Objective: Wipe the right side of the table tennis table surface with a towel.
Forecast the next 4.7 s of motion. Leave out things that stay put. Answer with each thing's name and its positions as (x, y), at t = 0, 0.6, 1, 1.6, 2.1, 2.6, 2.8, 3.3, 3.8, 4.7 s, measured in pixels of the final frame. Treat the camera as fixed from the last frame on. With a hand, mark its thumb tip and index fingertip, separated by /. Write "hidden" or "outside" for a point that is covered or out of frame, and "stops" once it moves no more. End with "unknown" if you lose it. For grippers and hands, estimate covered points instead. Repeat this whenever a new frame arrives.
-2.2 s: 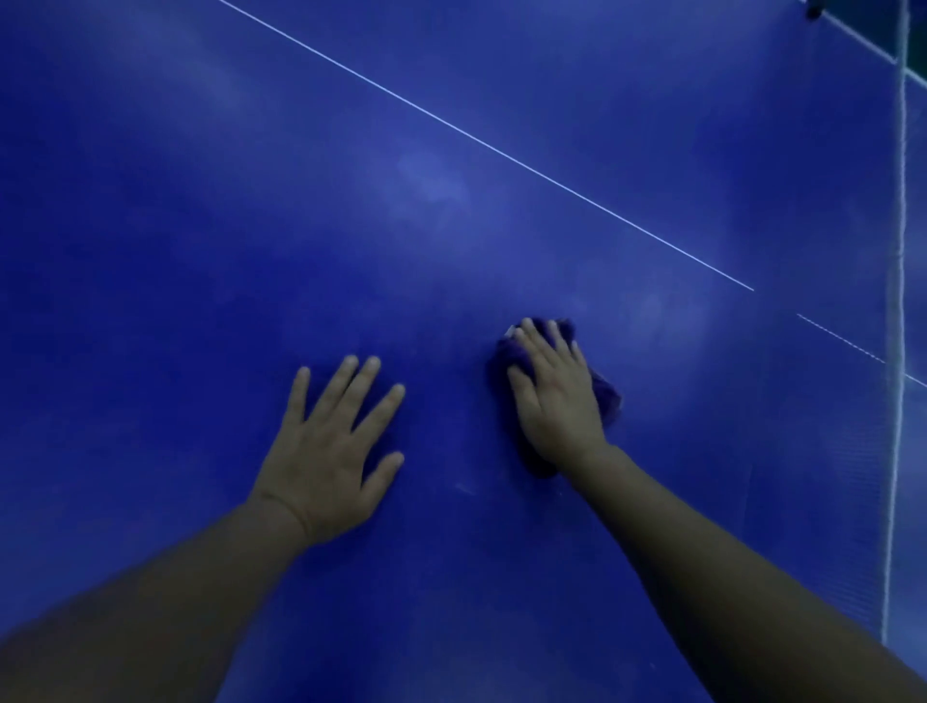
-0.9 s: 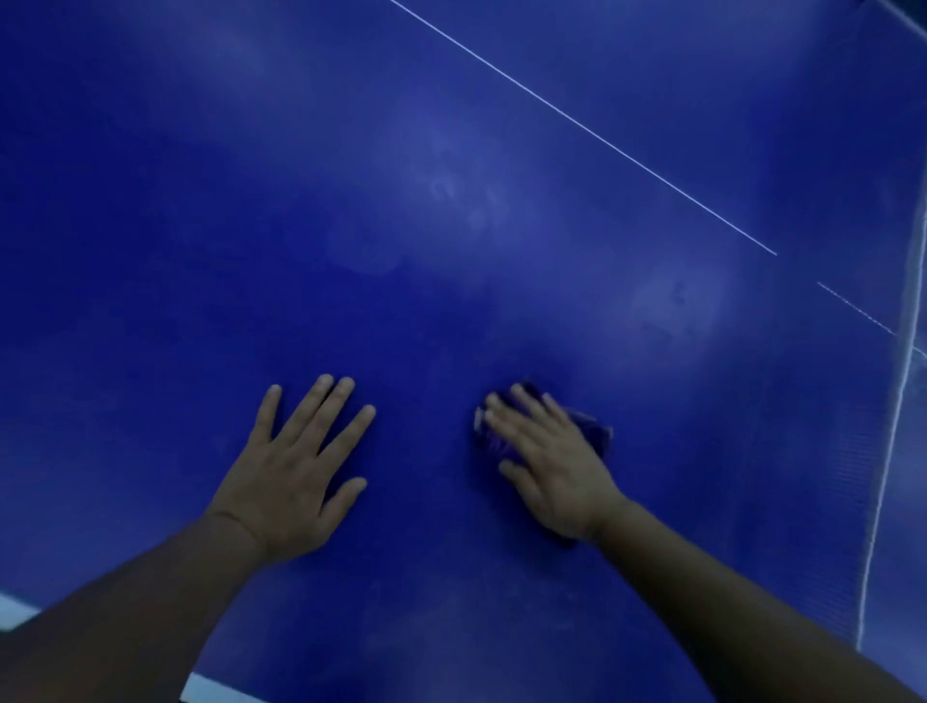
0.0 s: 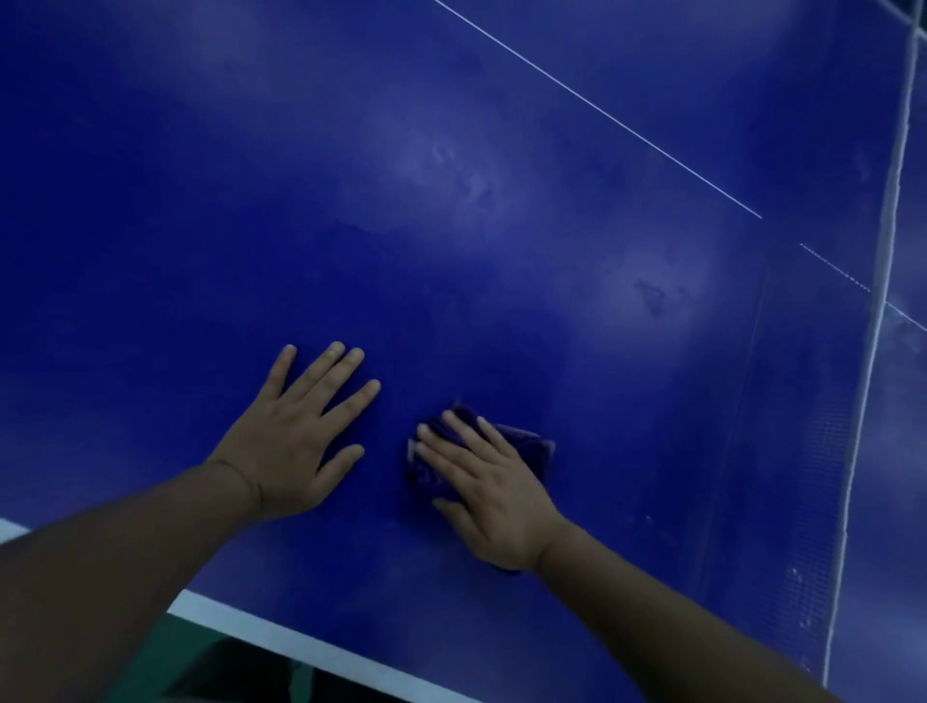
purple towel: (481, 471) (470, 522) (427, 563) (464, 598) (443, 630) (476, 641) (471, 632) (547, 590) (570, 533) (610, 375)
left hand: (356, 444)/(364, 383) (329, 491)/(339, 422) (326, 492)/(342, 419) (302, 527)/(317, 455) (305, 530)/(321, 456) (310, 535)/(329, 457) (332, 540)/(349, 467) (376, 537)/(380, 477) (414, 522)/(399, 463) (463, 456)/(451, 407)
right hand: (438, 490)/(423, 435) (433, 541)/(419, 483) (384, 590)/(372, 522) (422, 620)/(407, 552) (393, 648)/(387, 574) (426, 647)/(425, 572) (410, 639)/(419, 562) (488, 602)/(489, 532) (515, 532)/(516, 475) (571, 357)/(578, 321)

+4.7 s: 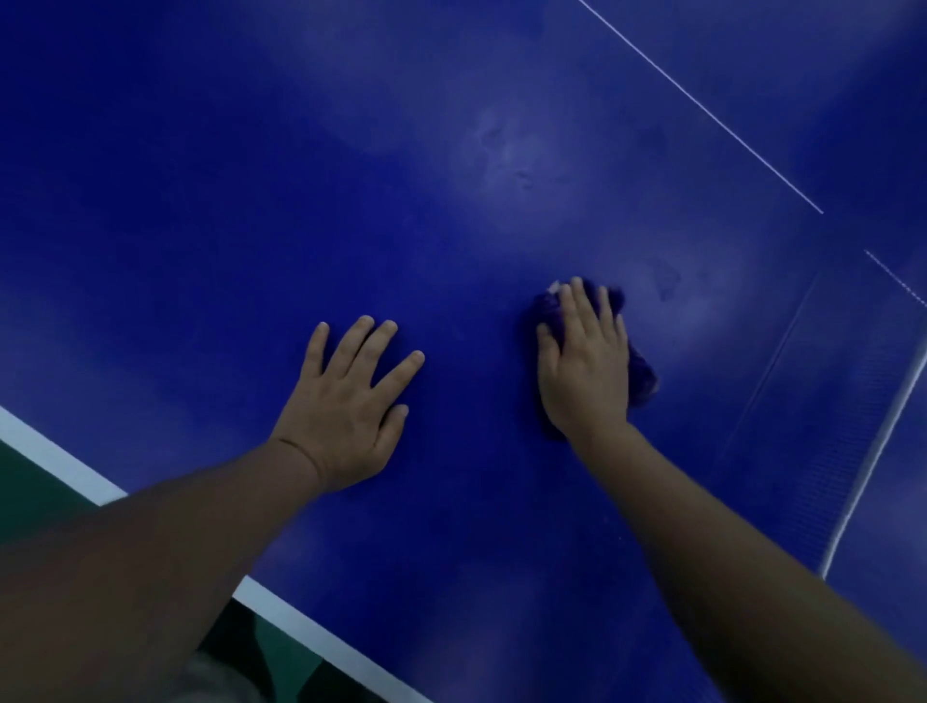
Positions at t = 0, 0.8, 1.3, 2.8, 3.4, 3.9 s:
purple towel: (591, 352) (622, 297) (647, 247) (744, 213) (758, 246) (733, 273)
left hand: (403, 403)/(407, 353) (539, 257)/(543, 208) (542, 240)/(541, 191) (543, 264)/(545, 221) (549, 271)/(558, 235) (551, 272)/(558, 234)
right hand: (548, 324)/(568, 289) (578, 274)/(592, 236) (607, 224)/(620, 191) (723, 169)/(747, 159) (738, 203)/(761, 193) (696, 242)/(710, 214)

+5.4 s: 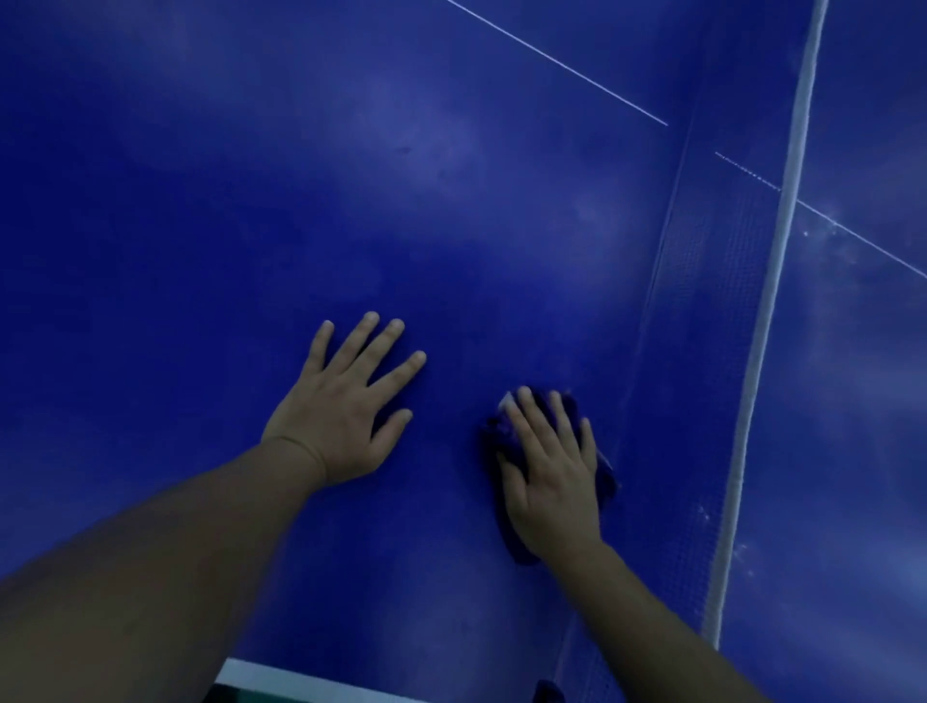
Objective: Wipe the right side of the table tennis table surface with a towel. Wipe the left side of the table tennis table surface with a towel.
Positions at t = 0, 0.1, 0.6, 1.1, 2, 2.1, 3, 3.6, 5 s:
purple towel: (549, 467) (568, 460) (558, 504) (506, 594) outside outside outside outside (676, 673)
left hand: (406, 410)/(414, 351) (404, 411)/(415, 351) (359, 507)/(371, 440) (354, 516)/(374, 452) (286, 614)/(311, 525) (287, 609)/(311, 525) outside outside outside/(565, 675)
right hand: (504, 455)/(508, 399) (524, 438)/(533, 389) (513, 473)/(532, 426) (449, 576)/(463, 510) (366, 670)/(406, 604) outside/(398, 643) outside outside outside/(601, 622)

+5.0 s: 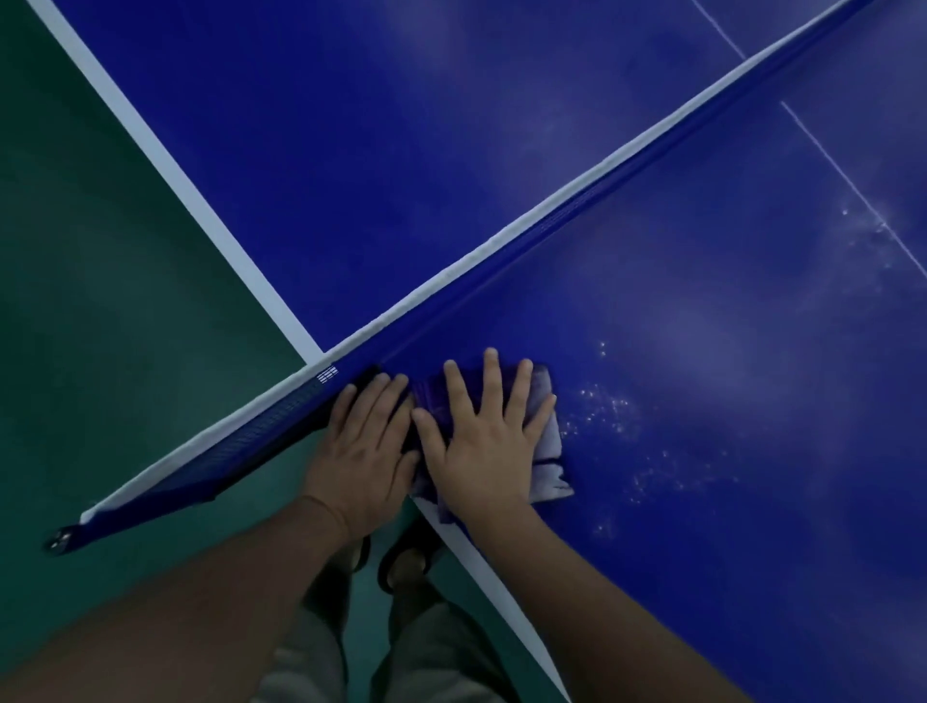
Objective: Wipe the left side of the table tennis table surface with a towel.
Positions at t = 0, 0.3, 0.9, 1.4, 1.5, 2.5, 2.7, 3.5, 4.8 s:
purple towel: (492, 438) (543, 440) (532, 432) (607, 396) (596, 418) (615, 322) (655, 269) (686, 230) (748, 188)
left hand: (409, 447)/(398, 398) (417, 447)/(407, 393) (415, 445)/(410, 394) (465, 405)/(464, 365) (475, 390)/(467, 350) (536, 353)/(528, 314) (557, 320)/(550, 277) (628, 263)/(625, 202) (709, 231)/(698, 184)
right hand: (422, 408)/(454, 366) (475, 428)/(488, 379) (476, 401)/(498, 359) (560, 371)/(573, 330) (542, 401)/(549, 358) (558, 305)/(563, 271) (615, 239)/(623, 211) (634, 208)/(631, 179) (713, 146)/(722, 126)

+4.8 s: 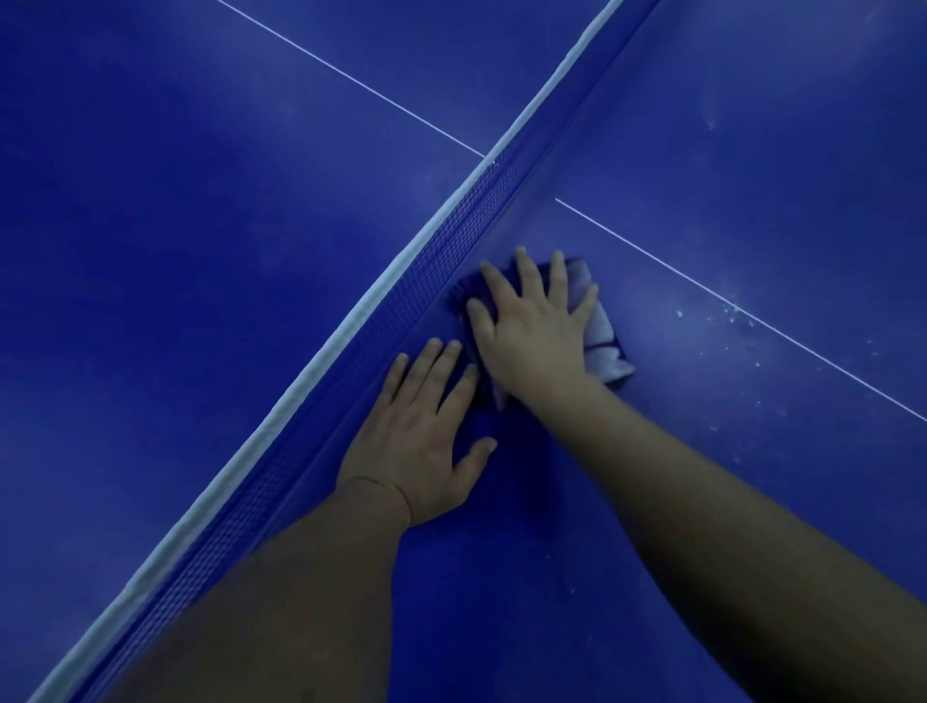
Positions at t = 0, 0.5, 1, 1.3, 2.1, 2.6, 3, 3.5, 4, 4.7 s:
purple towel: (543, 329) (543, 301) (583, 337) (681, 381) (695, 322) (680, 336) (704, 403) (652, 486) (630, 582) (518, 456)
left hand: (489, 434)/(469, 357) (490, 432)/(471, 361) (486, 430)/(471, 362) (483, 430)/(471, 361) (482, 423)/(473, 366) (481, 424)/(472, 367) (483, 431)/(473, 364) (482, 448)/(481, 385) (410, 599)/(409, 510) (404, 612)/(404, 527)
right hand: (476, 299)/(488, 260) (501, 256)/(525, 216) (533, 294)/(548, 262) (659, 330)/(684, 314) (682, 264)/(697, 264) (642, 286)/(660, 270) (661, 360)/(668, 331) (599, 435)/(601, 401) (571, 538)/(569, 481) (453, 433)/(462, 388)

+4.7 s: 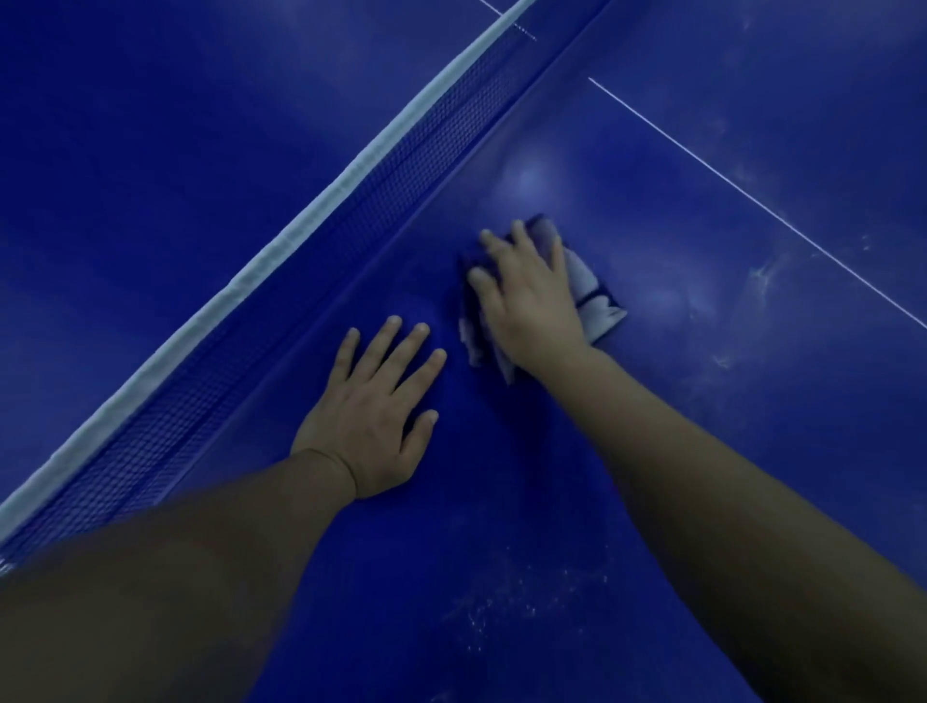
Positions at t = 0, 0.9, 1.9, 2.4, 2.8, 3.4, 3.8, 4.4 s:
purple towel: (536, 299) (555, 480) (461, 637) (450, 698) outside outside (506, 628) (586, 488)
left hand: (430, 409)/(431, 352) (424, 425)/(437, 355) (314, 581)/(341, 506) (284, 625)/(313, 541) (285, 627)/(317, 544) (331, 642)/(350, 552) (370, 631)/(379, 546) (437, 574)/(441, 497)
right hand: (481, 268)/(489, 238) (493, 463)/(483, 420) (379, 667)/(396, 581) outside/(382, 653) outside outside/(439, 641) (426, 671)/(426, 591) (505, 503)/(513, 446)

